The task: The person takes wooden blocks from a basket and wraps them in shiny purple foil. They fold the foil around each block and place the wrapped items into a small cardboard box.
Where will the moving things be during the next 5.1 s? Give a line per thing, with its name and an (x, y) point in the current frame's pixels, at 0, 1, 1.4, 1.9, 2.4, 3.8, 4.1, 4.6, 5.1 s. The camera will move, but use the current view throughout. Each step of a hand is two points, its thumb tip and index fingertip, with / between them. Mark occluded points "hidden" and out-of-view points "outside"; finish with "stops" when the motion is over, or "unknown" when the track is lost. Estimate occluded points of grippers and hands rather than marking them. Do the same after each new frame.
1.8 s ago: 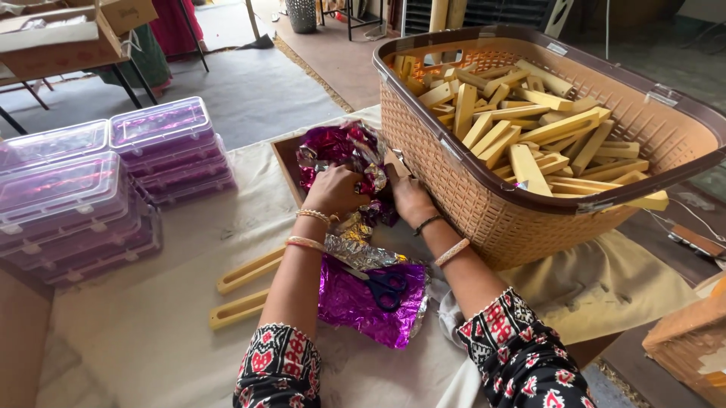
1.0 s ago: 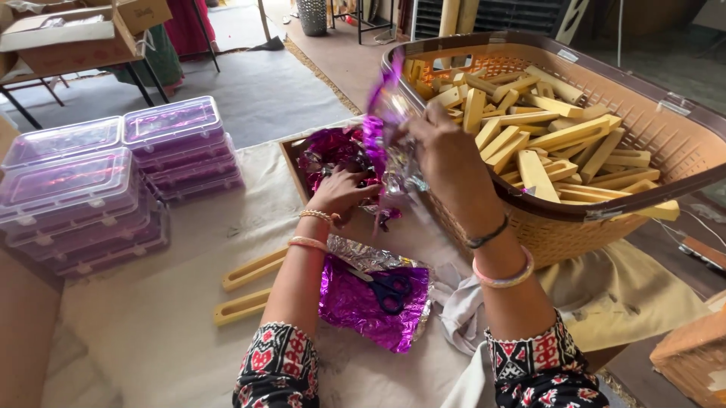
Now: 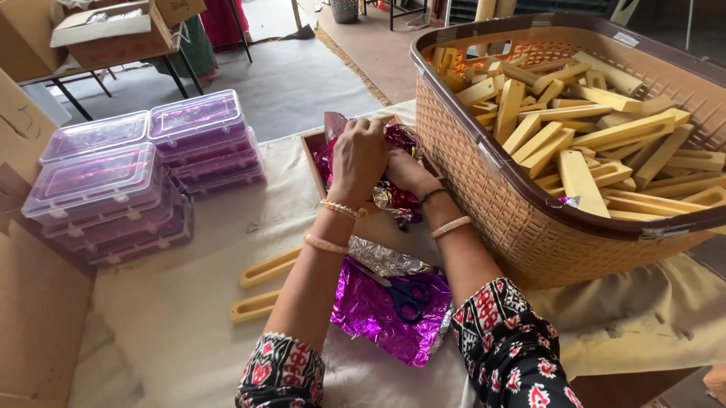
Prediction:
slotted wooden block: (261, 305) (261, 305) (261, 305) (261, 305) (261, 305) (261, 305) (261, 305) (261, 305) (278, 302)
white wiping cloth: (483, 330) (483, 330) (483, 330) (483, 330) (483, 330) (483, 330) (483, 330) (481, 330) (317, 228)
crumpled purple foil scraps: (383, 170) (370, 162) (369, 167) (372, 164) (366, 169) (334, 180) stops
small whitish tape roll: hidden hidden hidden (370, 114) (370, 148) hidden hidden hidden hidden
left hand: (379, 140)/(376, 132) (375, 171)/(365, 149) (380, 169)/(364, 145) (376, 172)/(370, 153) (342, 136)/(354, 144) outside/(427, 405) outside (320, 319)/(323, 294) (267, 328)/(258, 299)
right hand: (382, 163)/(373, 158) (404, 138)/(395, 145) (389, 154)/(394, 153) (355, 131)/(359, 112) (359, 163)/(368, 133) (384, 269)/(389, 255) (422, 284)/(430, 261) (483, 326)/(475, 315) (309, 229)/(308, 215)

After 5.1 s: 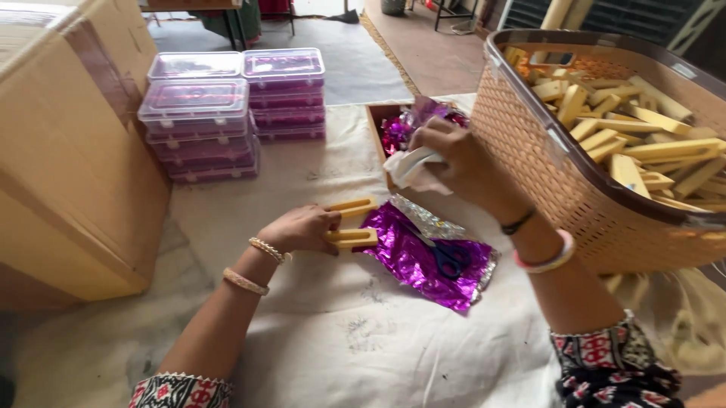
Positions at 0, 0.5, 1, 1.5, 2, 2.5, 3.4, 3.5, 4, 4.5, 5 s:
slotted wooden block: (346, 238) (329, 227) (332, 213) (335, 197) (347, 193) (336, 223) (325, 235) (325, 235) (325, 235) (325, 235) (329, 238)
slotted wooden block: (349, 207) (349, 207) (349, 207) (349, 207) (349, 207) (349, 207) (341, 196) (340, 193) (324, 204) (325, 224) (330, 229)
white wiping cloth: (414, 170) (332, 247) (346, 197) (350, 190) (368, 170) (382, 160) (356, 186) (359, 182) (433, 181) (454, 208) (463, 211)
left hand: (335, 256)/(330, 232) (319, 249)/(326, 227) (346, 209)/(348, 194) (349, 211)/(337, 178) (339, 184)/(338, 186) (313, 225)/(300, 217) (351, 206)/(341, 188) (349, 205)/(340, 186) (307, 216)/(302, 194) (305, 233)/(298, 217) (310, 255)/(318, 224)
right hand: (408, 169)/(412, 156) (351, 252)/(333, 237) (351, 220)/(349, 191) (351, 211)/(351, 194) (370, 191)/(376, 181) (385, 180)/(387, 167) (360, 214)/(353, 195) (363, 211)/(357, 191) (438, 195)/(440, 182) (437, 215)/(447, 192) (419, 225)/(421, 199)

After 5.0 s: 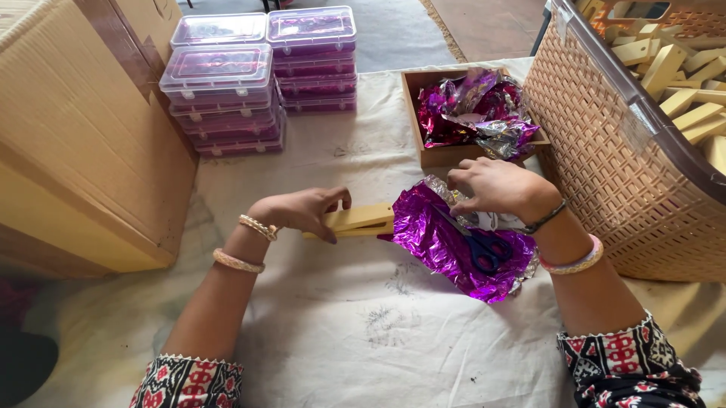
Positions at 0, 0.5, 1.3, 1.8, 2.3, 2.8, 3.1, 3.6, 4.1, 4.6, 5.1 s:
slotted wooden block: (354, 230) (345, 202) (322, 206) stops
slotted wooden block: (356, 216) (345, 192) (322, 195) stops
purple foil sheet: (456, 245) (456, 245) (460, 244) (449, 238) (445, 234) (438, 239) (441, 239) (441, 235) (430, 240) (424, 240) (391, 247)
silver and purple foil sheet: (461, 207) (461, 207) (460, 205) (464, 202) (478, 216) (485, 194) (476, 186) stops
white wiping cloth: (499, 219) (499, 219) (499, 219) (499, 219) (499, 219) (499, 219) (542, 200) (521, 173) (522, 185) (524, 191) (524, 191)
left hand: (334, 243)/(343, 210) (324, 215)/(319, 196) (396, 228)/(401, 221) (379, 219)/(391, 215) (384, 218)/(396, 210) (370, 210)/(370, 210) (371, 212)/(366, 212) (370, 212)/(376, 202) (363, 212)/(377, 197) (355, 212)/(377, 184) (355, 175)/(373, 160)
right hand: (453, 215)/(457, 185) (476, 201)/(483, 182) (464, 224)/(460, 209) (469, 223)/(466, 201) (453, 205)/(456, 200) (499, 194)/(501, 182) (518, 204)/(528, 182) (512, 169)/(508, 160) (460, 202)/(454, 190) (412, 199)/(419, 175) (403, 203)/(403, 195)

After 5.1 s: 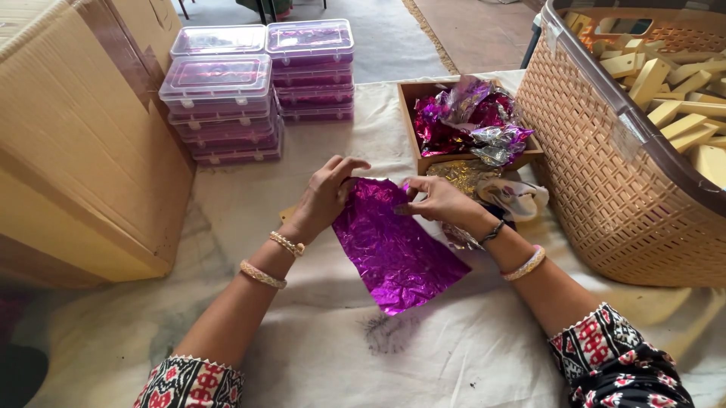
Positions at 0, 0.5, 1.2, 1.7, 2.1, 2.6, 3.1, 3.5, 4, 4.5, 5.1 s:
slotted wooden block: (289, 216) (289, 216) (289, 216) (289, 216) (289, 216) (289, 216) (289, 216) (289, 216) (292, 221) (284, 198) (333, 224)
slotted wooden block: (289, 211) (289, 211) (289, 211) (289, 211) (289, 211) (289, 211) (289, 211) (289, 211) (304, 207) (298, 184) (348, 206)
purple foil sheet: (391, 244) (376, 187) (399, 196) (372, 212) (380, 251) (408, 258) (395, 235) (388, 244) (385, 247) (384, 249) (376, 246)
left hand: (351, 182)/(369, 167) (359, 172)/(349, 156) (392, 191)/(389, 171) (350, 208)/(369, 190) (347, 181)/(355, 166) (395, 224)/(393, 215) (394, 261)/(400, 242) (377, 245)/(381, 220) (370, 244)/(378, 214) (373, 245)/(379, 214) (366, 244)/(362, 193)
right hand: (398, 209)/(398, 201) (411, 175)/(408, 171) (426, 156)/(416, 154) (437, 220)/(417, 213) (418, 247)/(399, 234) (435, 254)/(413, 241) (445, 261)/(420, 241) (437, 257)/(427, 252) (333, 196)/(327, 180) (317, 198)/(315, 179) (363, 226)/(374, 207)

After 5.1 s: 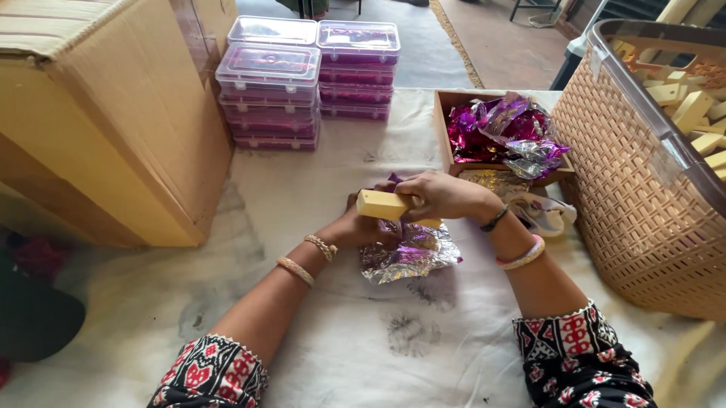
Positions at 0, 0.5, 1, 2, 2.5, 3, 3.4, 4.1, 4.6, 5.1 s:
slotted wooden block: (391, 211) (400, 212) (395, 211) hidden hidden hidden hidden (412, 210) stops
slotted wooden block: (391, 199) (400, 203) (396, 202) (394, 199) (409, 202) (412, 200) (413, 200) stops
purple foil sheet: (408, 244) (409, 230) (408, 204) (404, 202) (407, 203) (409, 210) (410, 209) (410, 213) stops
left hand: (399, 240)/(401, 191) (381, 222)/(384, 194) (369, 216)/(372, 195) (379, 215)/(373, 198) (368, 210)/(370, 173) (388, 209)/(383, 193) (388, 215)/(388, 194) (383, 214)/(388, 191) (381, 213)/(386, 194) (388, 209)/(386, 192)
right hand: (401, 222)/(414, 205) (414, 221)/(407, 190) (435, 205)/(425, 184) (443, 185)/(439, 182) (449, 192)/(452, 179) (440, 213)/(441, 179) (435, 213)/(435, 180) (439, 201)/(432, 180) (444, 201)/(447, 193) (443, 200)/(441, 187)

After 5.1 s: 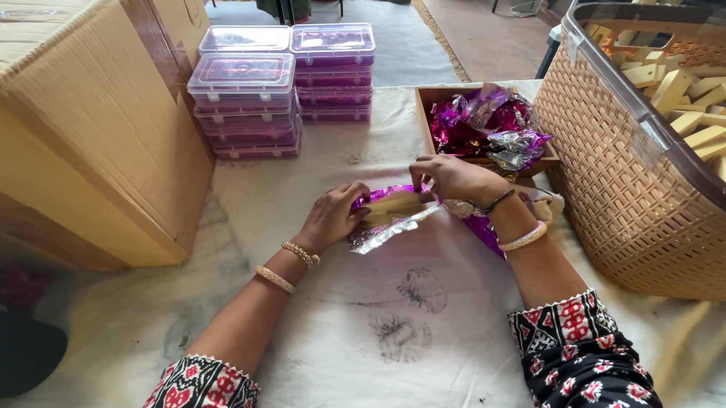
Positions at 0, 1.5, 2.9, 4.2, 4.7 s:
purple foil sheet: (392, 219) (392, 220) (392, 220) (397, 234) (396, 232)
left hand: (370, 210)/(367, 194) (365, 196)/(361, 169) (367, 203)/(369, 198) (371, 225)/(367, 219) (379, 221)/(362, 217)
right hand: (425, 197)/(421, 185) (399, 219)/(387, 187) (421, 214)/(419, 202) (423, 218)/(427, 210) (423, 220)/(427, 211)

